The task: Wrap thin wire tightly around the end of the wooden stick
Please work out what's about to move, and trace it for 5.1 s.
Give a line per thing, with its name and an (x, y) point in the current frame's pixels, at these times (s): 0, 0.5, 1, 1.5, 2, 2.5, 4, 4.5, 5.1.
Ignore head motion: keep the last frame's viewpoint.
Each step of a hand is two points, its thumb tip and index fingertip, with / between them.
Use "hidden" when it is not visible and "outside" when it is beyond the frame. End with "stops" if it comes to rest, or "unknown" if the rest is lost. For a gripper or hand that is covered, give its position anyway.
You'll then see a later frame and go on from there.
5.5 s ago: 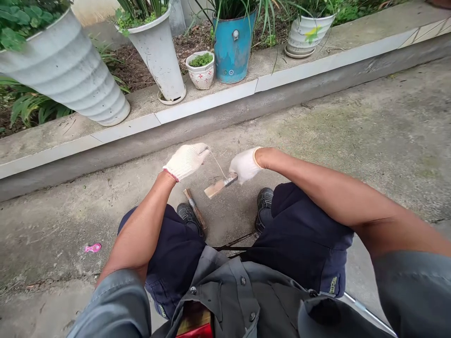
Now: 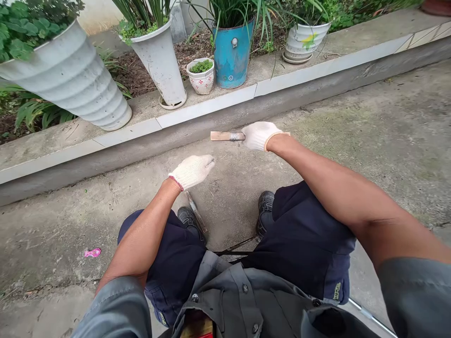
wooden stick with wire-wrapped end: (237, 136) (224, 157) (236, 153) (231, 132) (231, 178) (232, 132) (227, 164) (238, 163) (242, 125)
thin metal wire: hidden hidden hidden (220, 148) (220, 170) (223, 149) hidden hidden hidden
right hand: (243, 146)/(246, 144) (226, 170)/(230, 167) (243, 158)/(246, 156) (229, 148)/(234, 145) (245, 180)/(244, 177) (232, 145)/(236, 144) (231, 174)/(236, 170) (246, 167)/(246, 164) (247, 136)/(250, 134)

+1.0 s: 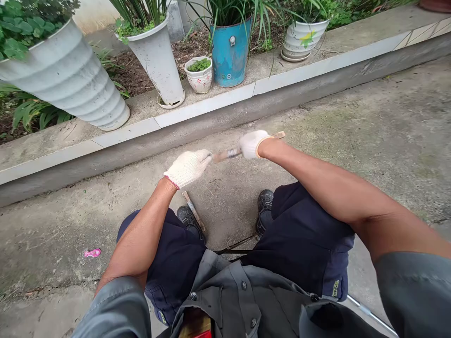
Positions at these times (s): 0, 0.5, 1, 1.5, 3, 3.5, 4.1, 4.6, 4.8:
wooden stick with wire-wrapped end: (235, 152) (230, 131) (231, 177) (231, 131) (226, 162) (237, 162) (241, 124) (229, 176) (231, 128)
thin metal wire: hidden (219, 147) (219, 169) (222, 148) hidden hidden hidden hidden (218, 146)
left hand: (210, 158)/(209, 163) (214, 163)/(211, 170) (210, 160)/(209, 163) (215, 165)/(211, 172) (215, 167)/(211, 172) (209, 159)/(207, 166) (214, 165)/(210, 172) (209, 165)/(207, 171) (213, 166)/(209, 173)
right hand: (242, 157)/(245, 155) (228, 146)/(233, 144) (244, 178)/(243, 175) (230, 143)/(235, 142) (230, 173)/(235, 168) (245, 165)/(245, 163) (245, 135)/(248, 133) (234, 183)/(238, 178) (232, 138)/(238, 137)

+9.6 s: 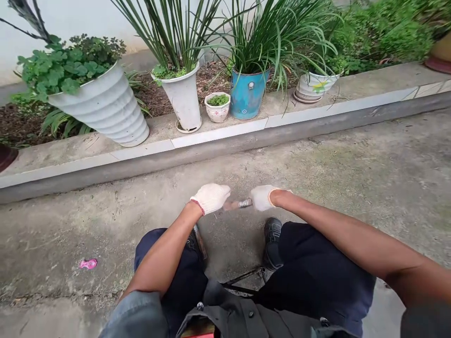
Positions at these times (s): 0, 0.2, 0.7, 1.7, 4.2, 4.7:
wooden stick with wire-wrapped end: (245, 203) (249, 212) (250, 197) (241, 199) hidden (237, 196)
wooden stick holding a coil of wire: (201, 242) (199, 244) (199, 249) (202, 240) (208, 230) (203, 231)
left hand: (229, 195)/(225, 199) (233, 201)/(227, 206) (232, 203)/(228, 205) (222, 179)/(220, 185) (232, 185)/(229, 192) (228, 185)/(226, 191)
right hand: (258, 212)/(260, 208) (254, 226)/(260, 221) (256, 197)/(260, 196) (241, 201)/(244, 194) unknown

